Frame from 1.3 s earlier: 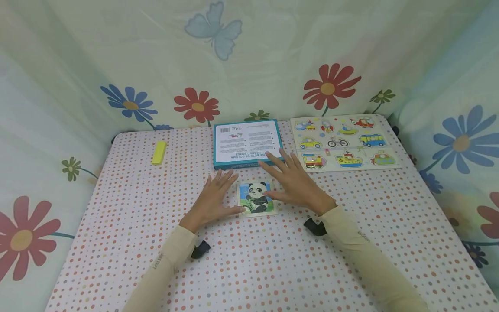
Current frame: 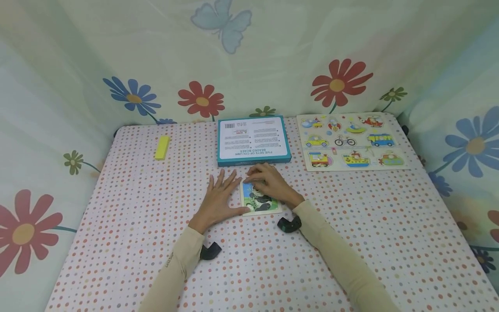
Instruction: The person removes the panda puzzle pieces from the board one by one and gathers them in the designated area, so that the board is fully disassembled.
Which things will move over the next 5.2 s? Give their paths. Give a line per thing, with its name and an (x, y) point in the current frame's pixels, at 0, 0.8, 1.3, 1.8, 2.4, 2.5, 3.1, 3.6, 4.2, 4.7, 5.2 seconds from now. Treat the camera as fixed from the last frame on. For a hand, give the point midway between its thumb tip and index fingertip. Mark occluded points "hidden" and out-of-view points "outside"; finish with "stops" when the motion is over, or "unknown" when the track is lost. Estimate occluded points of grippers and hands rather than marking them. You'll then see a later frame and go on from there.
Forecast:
blue sky corner puzzle piece: (247, 187) (247, 187) (248, 187) (247, 186) (247, 186) (248, 186) (247, 187) (257, 177) (288, 183) (289, 186) hidden
right hand: (259, 183) (261, 180) (261, 179) (261, 179) (261, 178) (260, 178) (258, 181) (269, 172) (300, 177) (302, 180) (280, 177)

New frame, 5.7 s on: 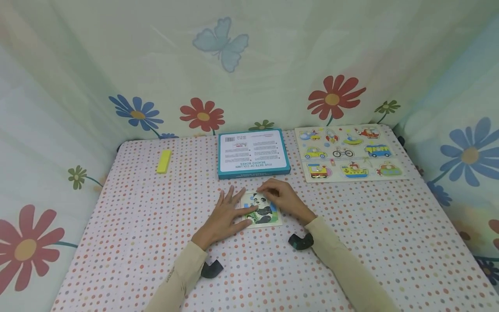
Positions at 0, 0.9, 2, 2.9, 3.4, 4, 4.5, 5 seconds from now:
panda face puzzle piece: (258, 198) (257, 199) (259, 198) (258, 198) (260, 191) (301, 182) (307, 190) (307, 193)
right hand: (271, 193) (268, 195) (271, 193) (271, 193) (274, 186) (316, 179) (322, 186) (320, 190)

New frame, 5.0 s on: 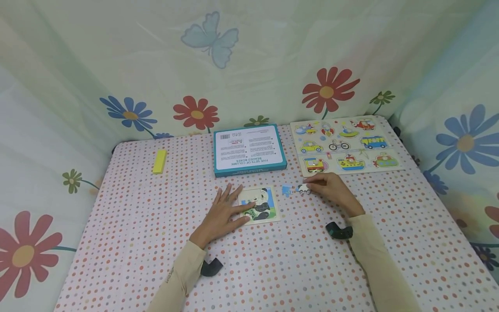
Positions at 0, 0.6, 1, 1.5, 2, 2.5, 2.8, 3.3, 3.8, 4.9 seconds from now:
right hand: (317, 184) (318, 184) (298, 184) (269, 191) (270, 195) (271, 194) stops

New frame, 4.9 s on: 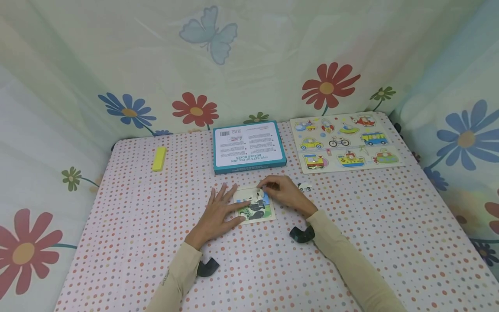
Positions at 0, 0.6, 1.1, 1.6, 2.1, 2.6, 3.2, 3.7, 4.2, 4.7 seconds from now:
right hand: (272, 189) (271, 188) (270, 188) (270, 188) (270, 187) (271, 187) (271, 186) (270, 185) (270, 184) (274, 177)

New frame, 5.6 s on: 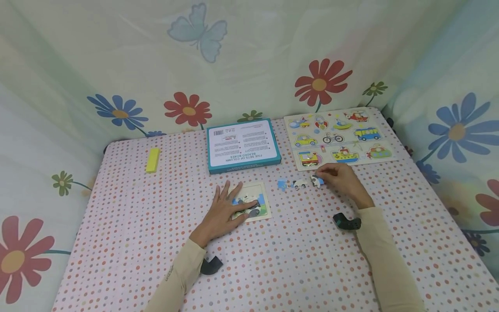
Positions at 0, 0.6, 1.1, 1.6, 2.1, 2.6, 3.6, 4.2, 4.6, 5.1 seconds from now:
left hand: (263, 207) (263, 208) (254, 204) (245, 201) (248, 209) unknown
right hand: (327, 173) (323, 173) (289, 175) (253, 187) (252, 193) (251, 194) (252, 196) (251, 199) (251, 199) (252, 195)

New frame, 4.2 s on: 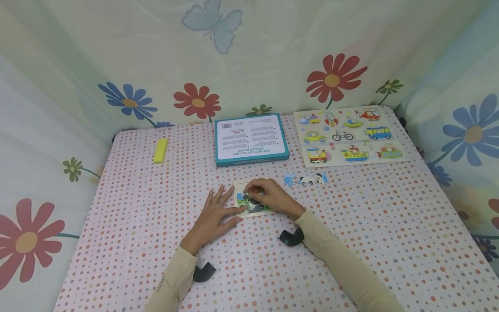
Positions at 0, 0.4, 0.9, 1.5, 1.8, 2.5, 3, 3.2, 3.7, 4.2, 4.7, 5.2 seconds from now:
sky and bamboo puzzle piece: (242, 198) (242, 198) (244, 194) (264, 182) (289, 189) (291, 194) (291, 194) (292, 194) hidden hidden hidden hidden
right hand: (257, 194) (257, 194) (259, 190) (279, 178) (304, 186) (307, 189) (307, 190) (306, 189) (272, 190) (270, 188) stops

